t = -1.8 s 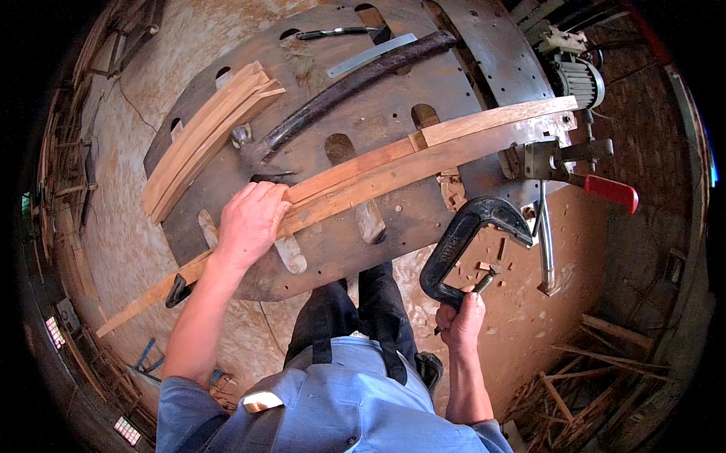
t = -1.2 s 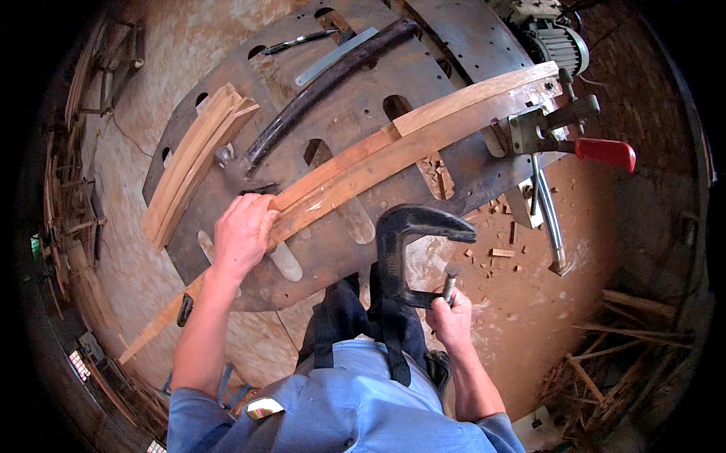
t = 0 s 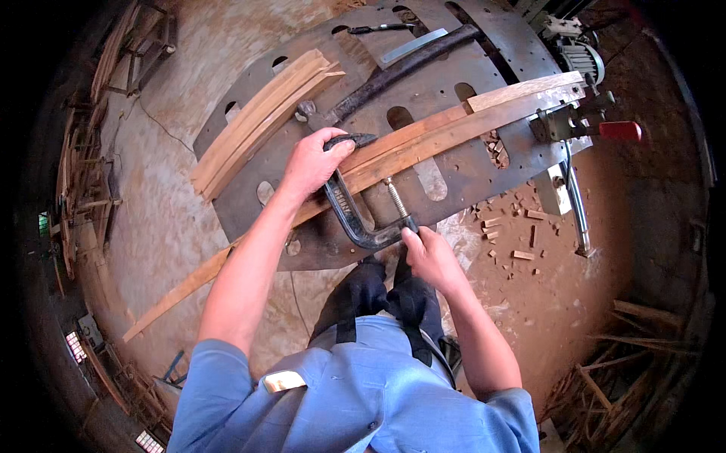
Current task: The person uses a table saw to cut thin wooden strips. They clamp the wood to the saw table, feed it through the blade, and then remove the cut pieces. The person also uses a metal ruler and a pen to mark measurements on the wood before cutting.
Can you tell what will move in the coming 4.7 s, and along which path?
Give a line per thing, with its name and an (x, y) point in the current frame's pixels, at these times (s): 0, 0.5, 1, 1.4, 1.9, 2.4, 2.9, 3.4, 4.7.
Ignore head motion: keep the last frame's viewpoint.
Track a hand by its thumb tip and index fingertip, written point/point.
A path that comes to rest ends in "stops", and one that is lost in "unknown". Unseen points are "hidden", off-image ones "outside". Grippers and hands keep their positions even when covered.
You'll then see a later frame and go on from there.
black metal C-clamp: (343, 204) (341, 204) (344, 205) (346, 204) (345, 207) (347, 203) (339, 186) stops
left hand: (350, 146)/(345, 141) (353, 143)/(350, 130) (355, 143)/(354, 132) (355, 142)/(353, 131) (353, 143)/(351, 133) (355, 141)/(352, 127) (511, 121)/(509, 80) (506, 120)/(503, 81) (508, 128)/(506, 88)
right hand: (402, 233)/(411, 244) (416, 256)/(420, 254) (420, 263)/(426, 249) (419, 263)/(427, 252) (431, 253)/(413, 264) (432, 249)/(411, 261) (523, 224)/(513, 234) (601, 167)/(593, 174) (581, 147)/(575, 161)

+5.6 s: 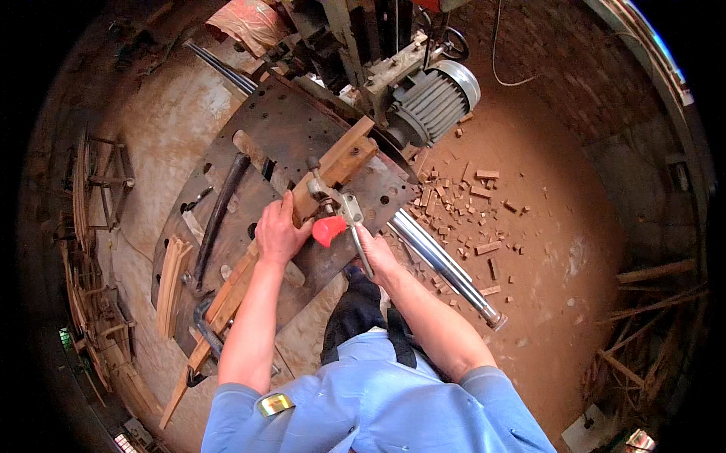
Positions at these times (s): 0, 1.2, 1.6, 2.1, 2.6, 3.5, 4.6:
claw hammer with dark handle: (217, 221) (217, 221) (217, 221) (217, 221) (217, 221) (217, 221) (197, 367)
curved wooden strips held together: (318, 172) (233, 254) (247, 318) (274, 336) (284, 342) (280, 289) (233, 396)
slotted metal sliding saw table: (263, 215) (268, 208) (270, 228) (290, 249) (299, 256) (283, 285) (283, 285)
left hand: (307, 220)/(288, 192) (232, 300)/(242, 283) (257, 372)/(272, 345) (281, 383)/(294, 355) (286, 380)/(295, 356) (260, 307)/(243, 295) (231, 376)/(225, 369)
right hand: (356, 223)/(352, 235) (366, 214)/(353, 220) (387, 227)/(371, 232) (416, 258)/(398, 262) (428, 285)/(423, 295) (330, 347)/(324, 333) (300, 419)/(298, 397)

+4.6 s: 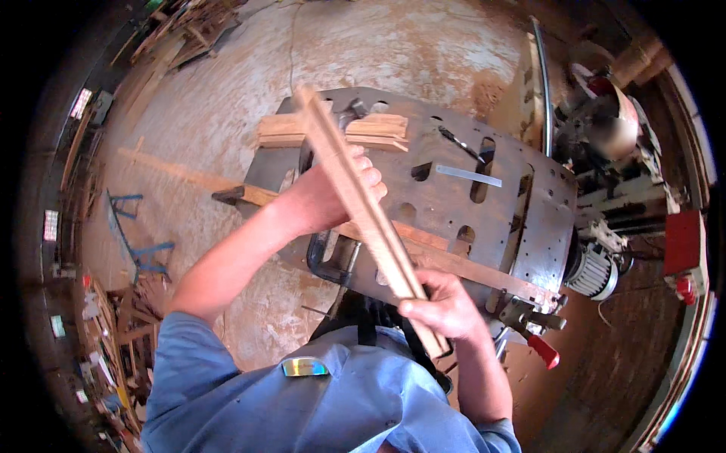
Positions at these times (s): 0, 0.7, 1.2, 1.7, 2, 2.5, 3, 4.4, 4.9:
claw hammer with dark handle: (312, 145) (249, 212) (236, 267) (233, 255) (230, 249) (292, 171) (302, 161) (292, 167) (292, 167)
curved wooden strips held together: (365, 215) (451, 187) (514, 236) (518, 245) (513, 242) (515, 230) (529, 236) (521, 263) (513, 278)
slotted metal sliding saw table: (422, 204) (422, 204) (422, 204) (422, 204) (422, 204) (422, 204) (422, 204) (437, 210) (424, 214)
left hand: (362, 198)/(371, 188) (253, 167)/(253, 173) (260, 219)/(257, 224) (253, 214)/(251, 219) (253, 212)/(253, 214) (306, 182)/(311, 165) (310, 173)/(320, 156) (517, 275)/(523, 259) (511, 285)/(512, 270)
right hand: (400, 309)/(398, 289) (394, 281)/(388, 244) (467, 297)/(465, 285) (473, 297)/(464, 290) (468, 296)/(459, 288) (488, 284)/(461, 276) (494, 296)/(476, 276) (467, 321)/(461, 320) (474, 330)/(461, 319)

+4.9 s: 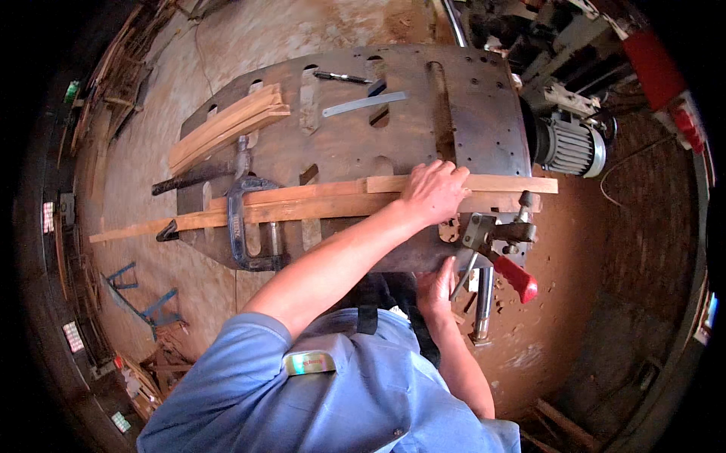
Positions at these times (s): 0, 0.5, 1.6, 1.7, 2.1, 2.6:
curved wooden strips held together: (463, 183) (479, 182) (477, 163) (484, 163) (477, 140) (403, 169)
slotted metal sliding saw table: (363, 156) (378, 155) (375, 121) (383, 119) (379, 126) (370, 125)
left hand: (463, 193)/(458, 175) (444, 214)/(462, 176) (441, 188)/(461, 157) (445, 185)/(464, 154) (451, 143)/(447, 129) (339, 239)/(337, 195)
right hand: (450, 256)/(435, 248) (444, 247)/(436, 245) (427, 206)/(412, 208) (432, 205)/(415, 206) (444, 219)/(431, 215) (453, 216)/(442, 210)

